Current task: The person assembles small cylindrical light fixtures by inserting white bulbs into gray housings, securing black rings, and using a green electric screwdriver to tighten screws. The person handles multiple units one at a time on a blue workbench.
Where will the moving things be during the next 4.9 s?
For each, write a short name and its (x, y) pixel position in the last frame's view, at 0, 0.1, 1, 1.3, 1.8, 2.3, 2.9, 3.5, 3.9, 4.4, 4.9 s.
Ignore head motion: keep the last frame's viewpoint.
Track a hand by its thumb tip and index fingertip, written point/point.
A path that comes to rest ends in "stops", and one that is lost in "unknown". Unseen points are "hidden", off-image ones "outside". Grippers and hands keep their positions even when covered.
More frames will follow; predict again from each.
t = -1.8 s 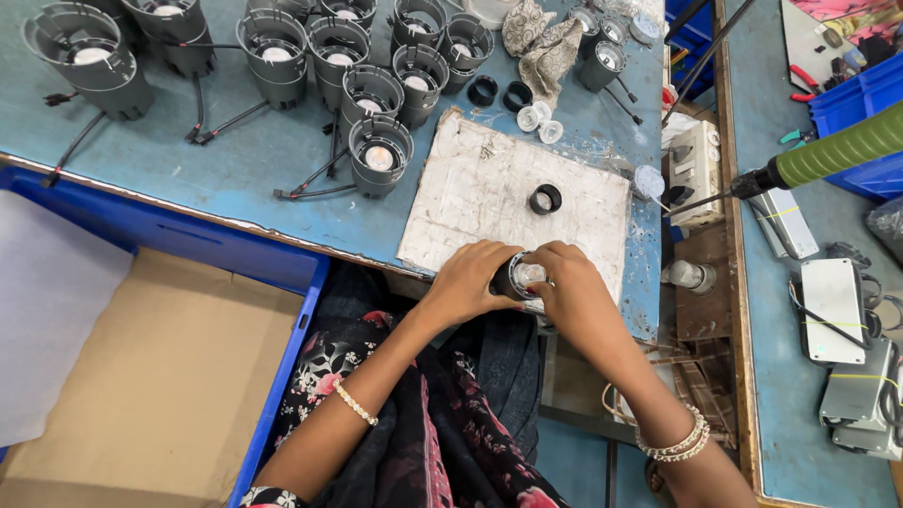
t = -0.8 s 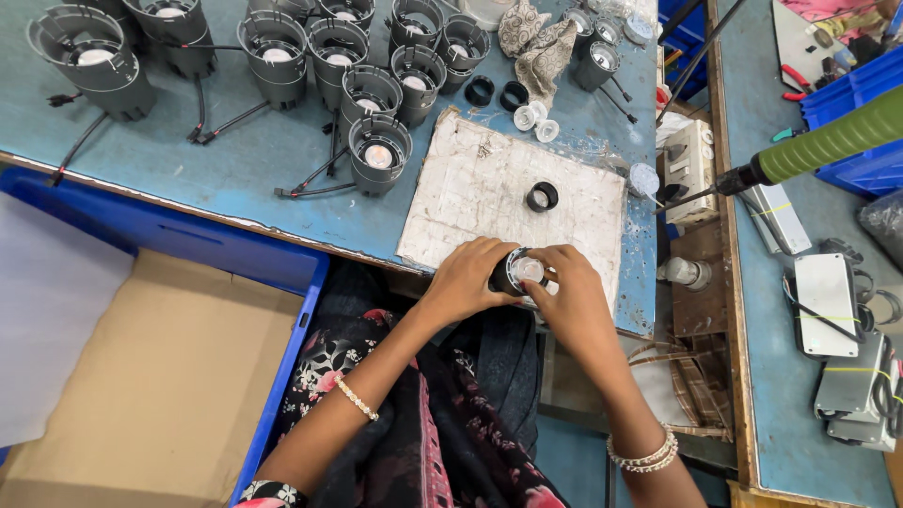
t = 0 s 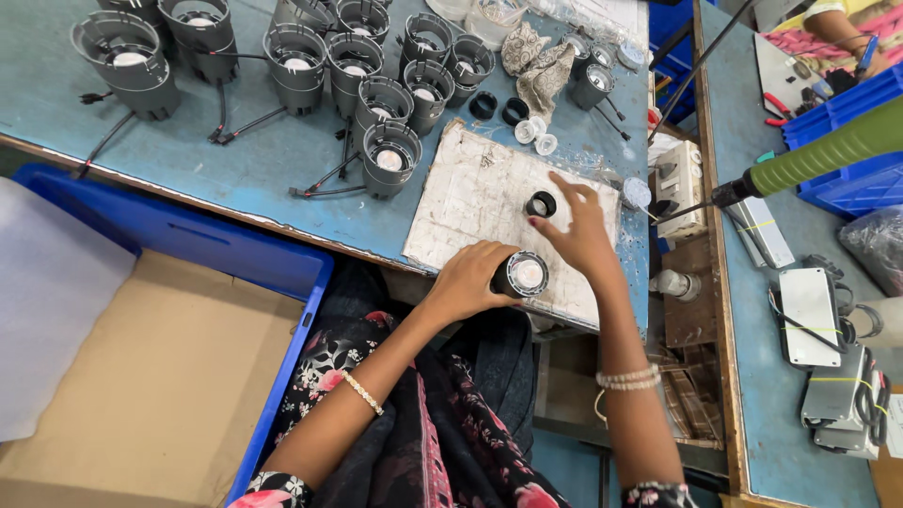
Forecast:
black plastic ring: (540, 206) (540, 207) (564, 252) (559, 260) (531, 269) stops
right hand: (535, 225)/(553, 180) (526, 221)/(529, 189) (559, 262)/(573, 252) (559, 278)/(568, 238) (528, 285)/(530, 250) (520, 282)/(544, 260) (524, 282)/(540, 254) (524, 282)/(532, 254) (523, 276)/(544, 260) (524, 278)/(544, 261) (522, 284)/(534, 254)

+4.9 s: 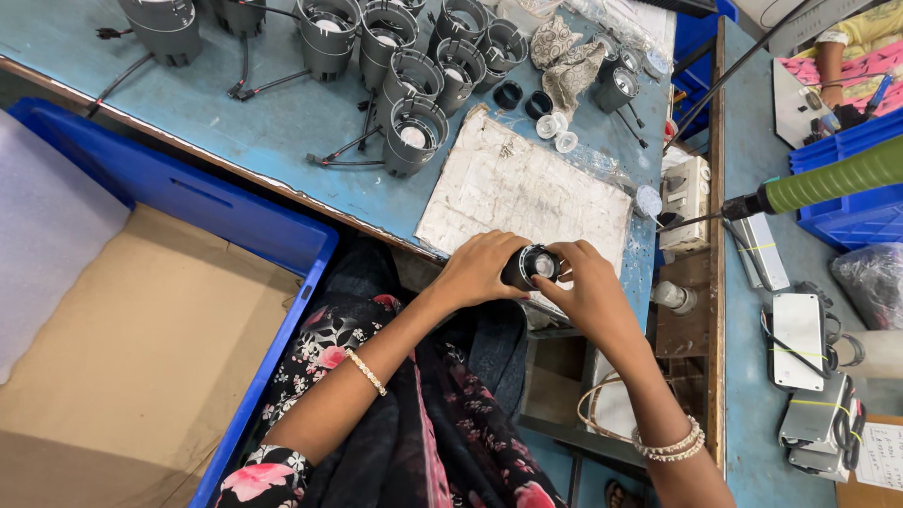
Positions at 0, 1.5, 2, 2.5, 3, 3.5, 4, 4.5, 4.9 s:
black plastic ring: (542, 265) (543, 263) (581, 244) (568, 241) (568, 241) (568, 241) (568, 241) (568, 241) (570, 249)
right hand: (533, 280)/(547, 252) (528, 262)/(559, 265) (574, 251)/(586, 226) (534, 278)/(537, 248) (534, 272)/(551, 253) (535, 280)/(538, 250) (537, 275)/(541, 253) (540, 275)/(545, 253) (562, 265)/(563, 241)

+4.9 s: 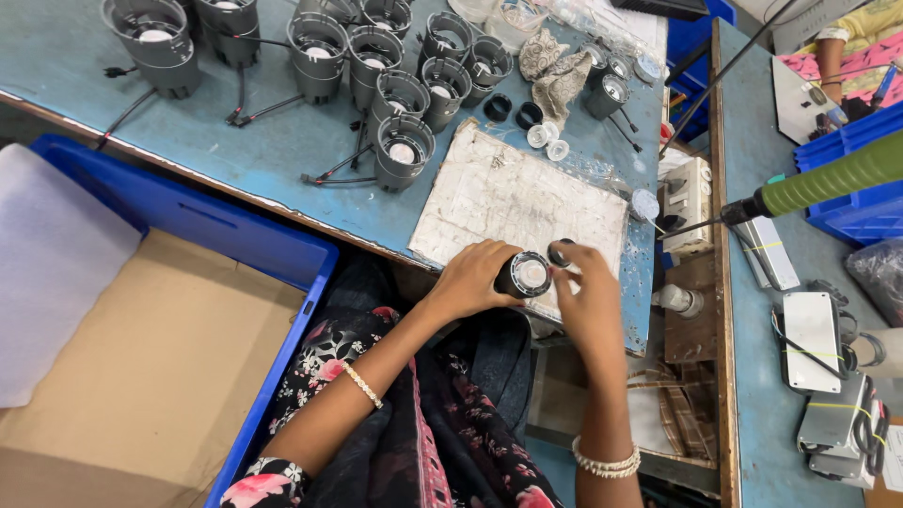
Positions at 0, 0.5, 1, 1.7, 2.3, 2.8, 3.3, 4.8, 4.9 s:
black plastic ring: (562, 253) (570, 254) (541, 270) stops
right hand: (555, 269)/(555, 245) (559, 262)/(566, 231) (540, 286)/(536, 250) (530, 283)/(537, 254) (527, 289)/(538, 256) (520, 280)/(549, 252) (518, 270)/(555, 267) (527, 286)/(537, 256) (523, 275)/(546, 266)

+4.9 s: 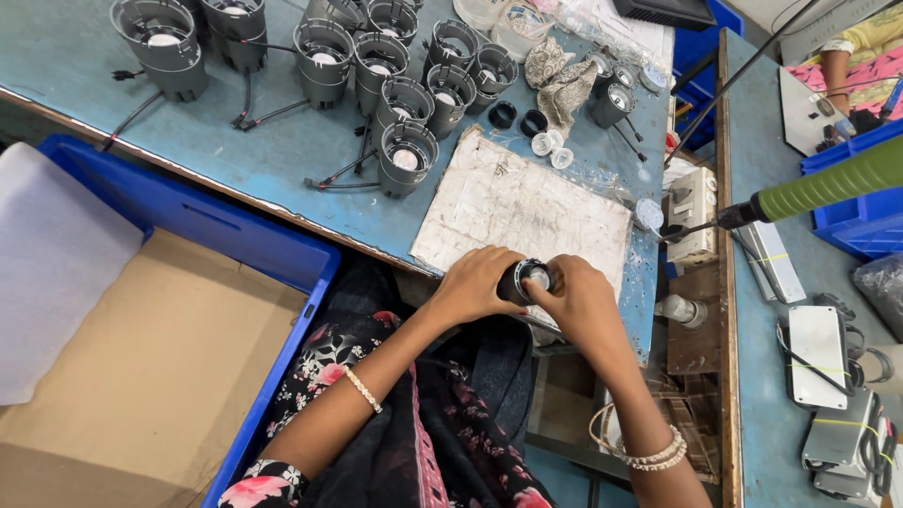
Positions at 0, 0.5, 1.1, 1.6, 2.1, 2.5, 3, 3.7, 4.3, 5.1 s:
small gray light housing: (521, 282) (519, 281) (522, 283) (468, 149) stops
white translucent bulb lens: (539, 278) (538, 277) (530, 282) (471, 145) (470, 136) stops
black plastic ring: (538, 278) (538, 278) (578, 238) (589, 236) (603, 239) (613, 238) (599, 236) (577, 232) stops
small gray light housing: (612, 104) (612, 104) (612, 104) (612, 104) (612, 104) (613, 110) (607, 148) (508, 254) (509, 259) (509, 265)
left hand: (523, 312)/(522, 261) (522, 311)/(522, 260) (521, 313)/(518, 258) (481, 174)/(460, 132) (580, 178)/(571, 136) (612, 127)/(613, 105) (597, 166)/(579, 148) (516, 289)/(514, 230) (511, 294)/(512, 236) (511, 296)/(514, 243)
right hand: (526, 284)/(549, 274) (530, 290)/(539, 261) (561, 240)/(583, 228) (564, 236)/(584, 226) (573, 239)/(593, 227) (582, 238)/(601, 229) (569, 233)/(588, 227) (564, 226)/(596, 216) (559, 173)/(574, 156) (562, 161)/(573, 148)

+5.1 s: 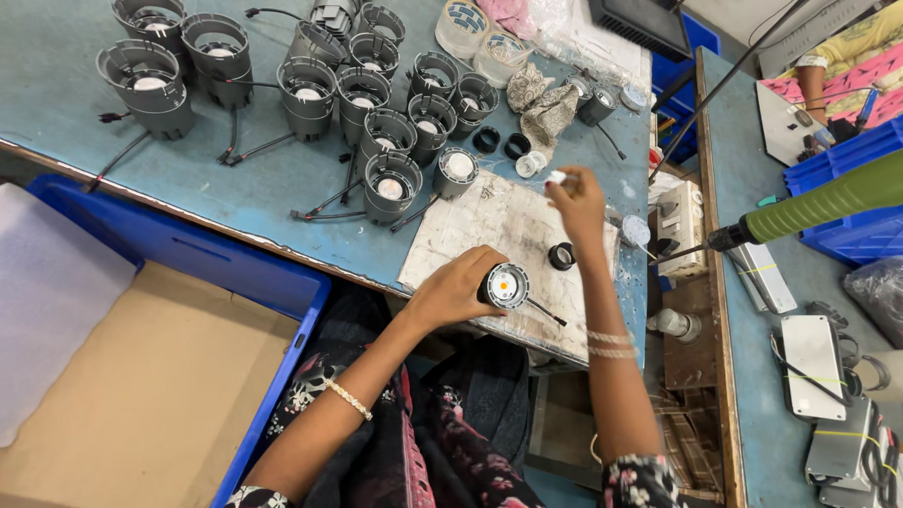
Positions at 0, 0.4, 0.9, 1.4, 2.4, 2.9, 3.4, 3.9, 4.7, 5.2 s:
small gray light housing: (502, 286) (504, 287) (502, 283) (498, 281) (502, 276) (504, 275) (502, 275) (504, 275) (504, 266) (506, 266)
white translucent bulb lens: (556, 179) (564, 274) (543, 284) (509, 278) (512, 270) (512, 270) (512, 271) (514, 271) (511, 264) (511, 262)
black plastic ring: (516, 147) (516, 147) (516, 147) (516, 147) (516, 147) (516, 147) (516, 147) (516, 147) (530, 123) (530, 253)
left hand: (505, 316)/(506, 265) (506, 316)/(507, 266) (505, 313)/(505, 263) (506, 311)/(503, 258) (509, 307)/(502, 250) (511, 306)/(502, 251) (509, 303)/(499, 250) (512, 305)/(501, 253) (512, 299)/(500, 246) (513, 299)/(500, 245)
right hand: (548, 182)/(558, 169) (584, 277)/(561, 253) (552, 295)/(541, 267) (509, 291)/(514, 261) (512, 282)/(517, 261) (512, 282)/(510, 257) (511, 280)/(516, 260) (508, 273)/(518, 259) (522, 130)/(526, 110) (531, 268)/(537, 242)

